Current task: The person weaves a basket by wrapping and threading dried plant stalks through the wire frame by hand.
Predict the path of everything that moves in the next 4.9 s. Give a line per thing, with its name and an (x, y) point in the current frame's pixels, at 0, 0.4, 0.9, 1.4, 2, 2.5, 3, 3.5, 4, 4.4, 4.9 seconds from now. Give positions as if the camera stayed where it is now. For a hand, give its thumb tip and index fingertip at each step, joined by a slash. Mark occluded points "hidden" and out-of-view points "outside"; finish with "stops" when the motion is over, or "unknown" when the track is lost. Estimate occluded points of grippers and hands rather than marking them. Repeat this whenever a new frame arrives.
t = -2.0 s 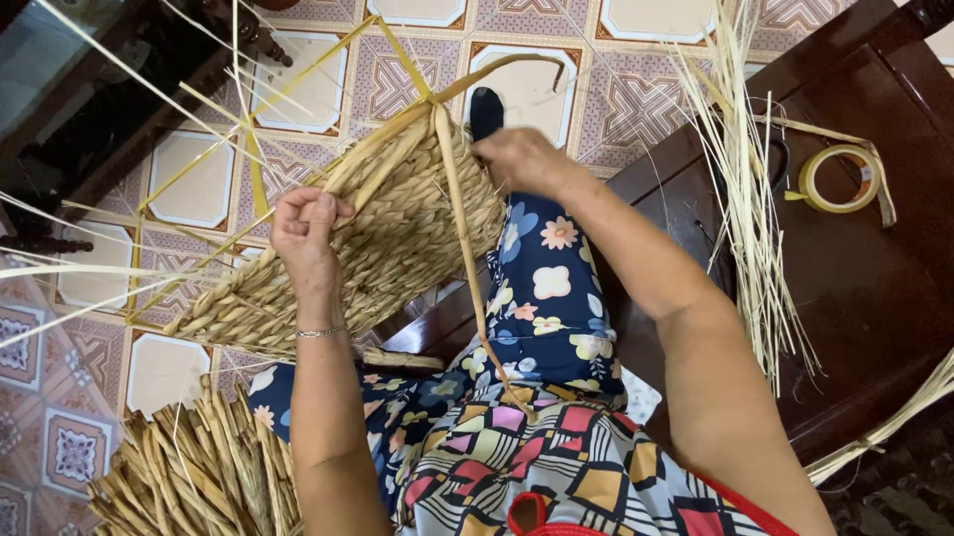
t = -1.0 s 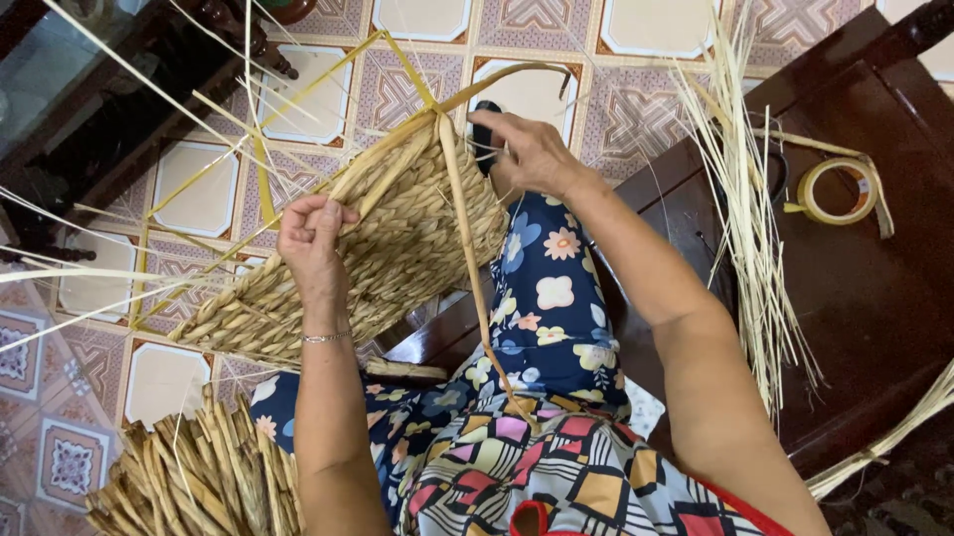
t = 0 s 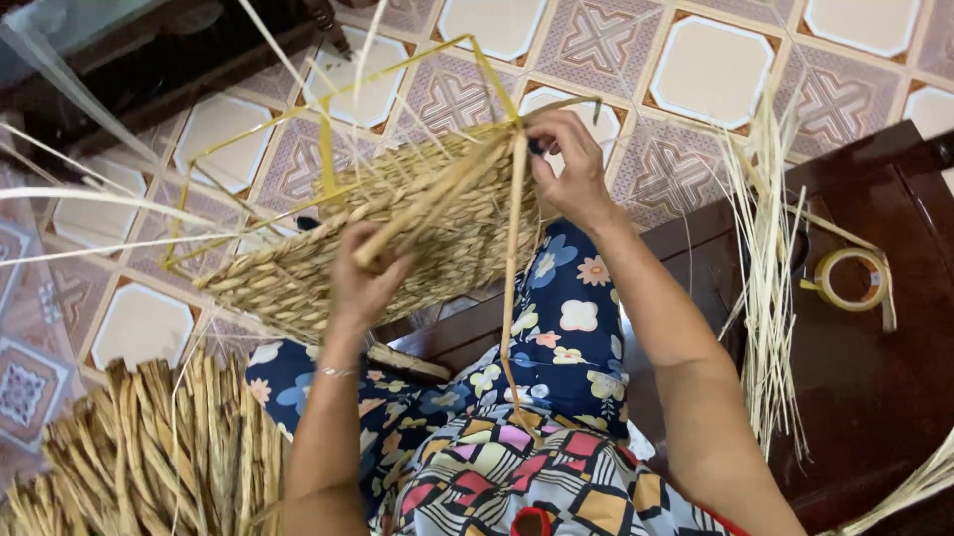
woven basket on yellow wire frame: (373, 223) (362, 222) (358, 229) (361, 230) (363, 229) (362, 227) (360, 225) (359, 228) (356, 224) stops
long dried plant stalk: (510, 290) (503, 281) (299, 287) (333, 300) (469, 324) (442, 293) (353, 304) (348, 257) (284, 207) (267, 298) (289, 317)
left hand: (401, 253)/(386, 238) (272, 292)/(280, 280) (238, 318)/(266, 306) (473, 176)/(476, 165) (511, 199)/(506, 181) (440, 180)/(430, 179) (411, 233)/(423, 223) (456, 182)/(457, 170) (452, 187)/(471, 174) (412, 206)/(403, 176) (440, 242)/(418, 204)
right hand: (534, 155)/(533, 130) (522, 160)/(497, 139) (512, 130)/(502, 120) (518, 129)/(507, 121) (497, 138)/(494, 136) (498, 128)/(500, 127) (487, 137)/(474, 127) (493, 140)/(487, 129) (479, 131)/(485, 131) (476, 148)/(470, 141) (475, 125)/(481, 110)

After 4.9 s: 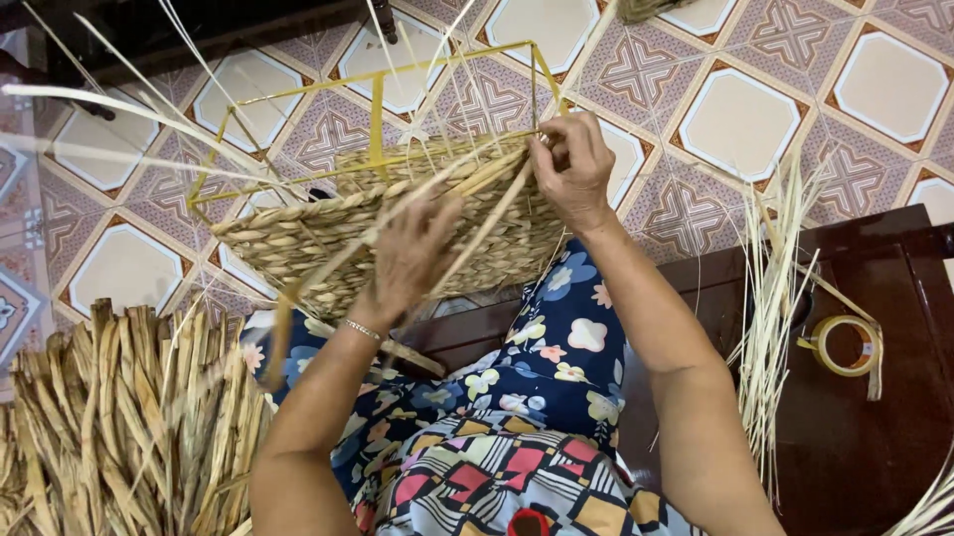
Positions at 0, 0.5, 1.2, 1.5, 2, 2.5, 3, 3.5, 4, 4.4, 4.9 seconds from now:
long dried plant stalk: (306, 283) (335, 166) (299, 272) (318, 262) (338, 267) (347, 341) (440, 298) (361, 291) (373, 219) (345, 199) (385, 268)
left hand: (467, 240)/(457, 199) (457, 233)/(464, 205) (435, 263)/(390, 204) (437, 220)/(447, 203) (511, 154)/(502, 136) (500, 200)/(495, 177) (433, 209)/(427, 201) (441, 226)/(441, 218) (478, 156)/(470, 124) (494, 214)/(500, 207) (433, 220)/(442, 213)
right hand: (535, 135)/(546, 122) (558, 96)/(547, 100) (587, 99)/(619, 63) (536, 168)/(521, 148) (535, 167)/(530, 153) (521, 163)/(510, 160) (509, 153)/(512, 157) (503, 164)/(494, 153) (514, 165)/(505, 150) (502, 157)/(502, 151) (494, 158)/(503, 163)

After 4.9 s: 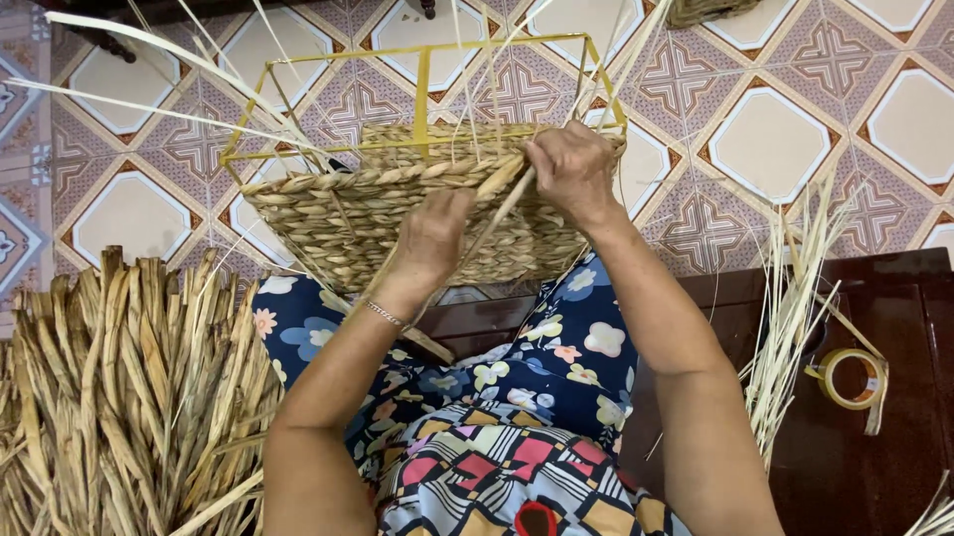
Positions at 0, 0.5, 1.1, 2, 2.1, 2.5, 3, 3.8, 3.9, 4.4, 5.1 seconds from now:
woven basket on yellow wire frame: (431, 183) (431, 185) (432, 184) (433, 181) (433, 180) (438, 179) (439, 185) (448, 185) stops
long dried plant stalk: (402, 246) (395, 240) (400, 253) (446, 282) (445, 278) (409, 221) (464, 196) (306, 257) (318, 264) (317, 257) (317, 249)
left hand: (455, 202)/(464, 196) (481, 220)/(498, 193) (511, 152)/(504, 147) (443, 191)/(433, 182) (454, 209)/(441, 174) (441, 188)/(441, 187) (488, 149)/(485, 131) (435, 205)/(423, 206) (430, 210)/(421, 209) (453, 232)/(467, 211) (465, 153)/(477, 153)
right hand: (528, 146)/(537, 152) (527, 149)/(515, 141) (533, 159)/(529, 142) (508, 143)/(514, 147) (509, 140)/(522, 143) (506, 170)/(497, 150) (518, 156)/(510, 139) (500, 156)/(503, 160) (507, 151)/(505, 157) (497, 154)/(496, 153) (500, 159)/(498, 150)

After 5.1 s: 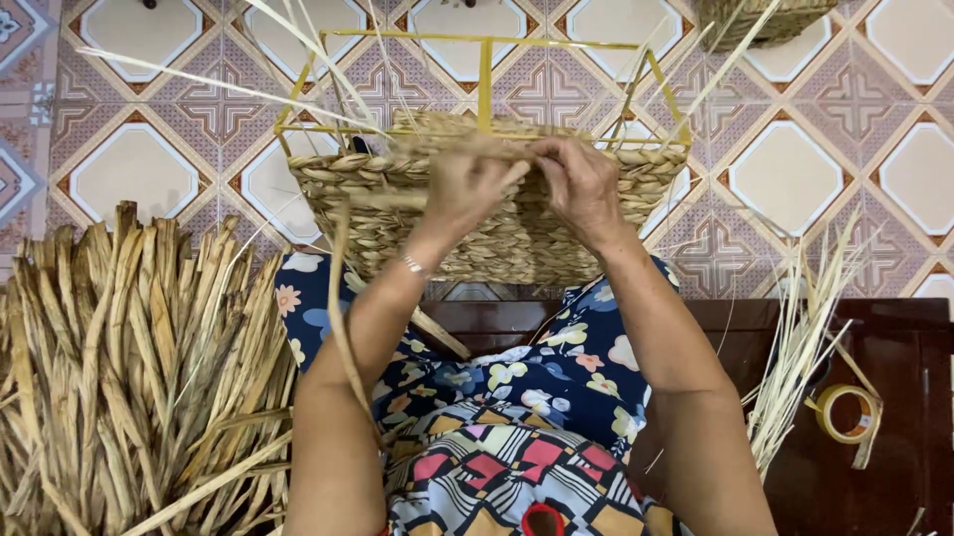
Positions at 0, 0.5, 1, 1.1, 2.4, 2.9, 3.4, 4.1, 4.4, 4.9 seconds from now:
woven basket on yellow wire frame: (484, 176) (487, 171) (504, 157) (504, 153) (515, 159) (530, 189) (514, 180) stops
long dried plant stalk: (343, 223) (358, 270) (344, 276) (350, 264) (427, 231) (391, 268) (422, 250) (409, 260) (407, 260) (414, 263)
dried plant stalk with dark tip: hidden hidden hidden hidden (162, 181) (362, 228) (193, 323) (391, 176) (392, 176) (393, 168)
left hand: (502, 145)/(513, 147) (456, 167)/(460, 154) (434, 186)/(433, 157) (441, 176)/(432, 154) (156, 209)/(152, 187) (484, 232)/(491, 221) (263, 236)/(259, 215) (530, 170)/(542, 156) (533, 169)/(543, 159) (536, 221)/(532, 189)
right hand: (537, 155)/(538, 146) (513, 161)/(513, 152) (538, 134)/(540, 136) (545, 137)/(541, 136) (577, 146)/(575, 138) (578, 171)/(579, 169) (555, 170)/(562, 168) (557, 181)/(569, 177) (555, 187)/(567, 184) (557, 141)/(571, 141)

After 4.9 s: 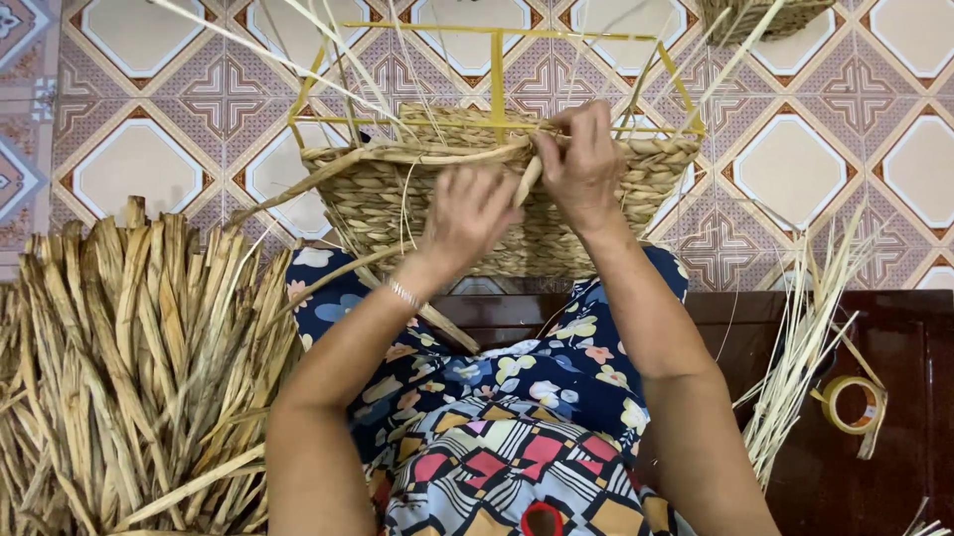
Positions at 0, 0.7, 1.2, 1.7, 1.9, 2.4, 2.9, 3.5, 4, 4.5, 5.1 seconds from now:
long dried plant stalk: (395, 250) (265, 246) (540, 100) (546, 108) (558, 100) (577, 97) (550, 117) (526, 147) (497, 143) (451, 130) (447, 128)
dried plant stalk with dark tip: (373, 153) (383, 163) (358, 169) (362, 168) (344, 179) (396, 173) (405, 177) (419, 169) (413, 168) (430, 171) (417, 195)
left hand: (518, 207)/(513, 174) (366, 163)/(379, 156) (521, 176)/(524, 152) (508, 154)/(523, 141) (473, 87)/(476, 90) (499, 142)/(510, 142) (501, 141)/(506, 145) (442, 109)/(437, 101) (418, 96)/(407, 79) (467, 126)/(461, 126) (451, 119)/(431, 117)
right hand: (540, 127)/(553, 126) (525, 167)/(519, 152) (530, 170)/(531, 148) (539, 176)/(522, 136) (539, 174)/(520, 140) (537, 182)/(520, 136) (540, 181)/(533, 160) (528, 158)/(544, 142) (526, 152)/(519, 134) (545, 153)/(536, 132) (538, 157)/(523, 141)

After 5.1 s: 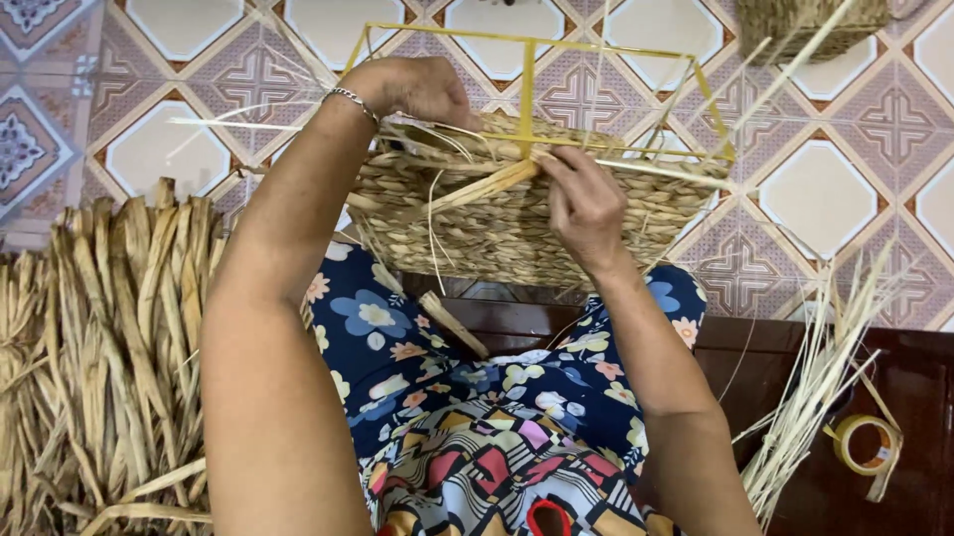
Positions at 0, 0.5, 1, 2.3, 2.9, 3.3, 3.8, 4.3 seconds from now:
woven basket on yellow wire frame: (525, 179) (523, 182) (519, 179) (523, 179) (531, 179) (523, 176) (532, 171) (543, 171)
long dried plant stalk: (470, 141) (491, 139) (461, 178) (477, 226) (518, 177) (459, 213) (478, 207) (537, 199)
dried plant stalk with dark tip: (435, 205) (424, 210) (388, 219) (388, 211) (370, 202) (370, 202) (372, 202) (410, 221)
left hand: (474, 133)/(454, 129) (473, 156)/(480, 132) (541, 201)/(553, 176) (512, 287)/(522, 259) (511, 295)/(518, 262) (465, 238)/(455, 186) (452, 225)/(459, 198) (511, 225)/(509, 213)
right hand: (558, 177)/(545, 160) (548, 151)/(539, 126) (537, 140)/(534, 127) (519, 139)/(525, 129) (423, 259)/(420, 255) (494, 138)/(494, 134) (482, 135)/(486, 131) (491, 125)/(498, 129)

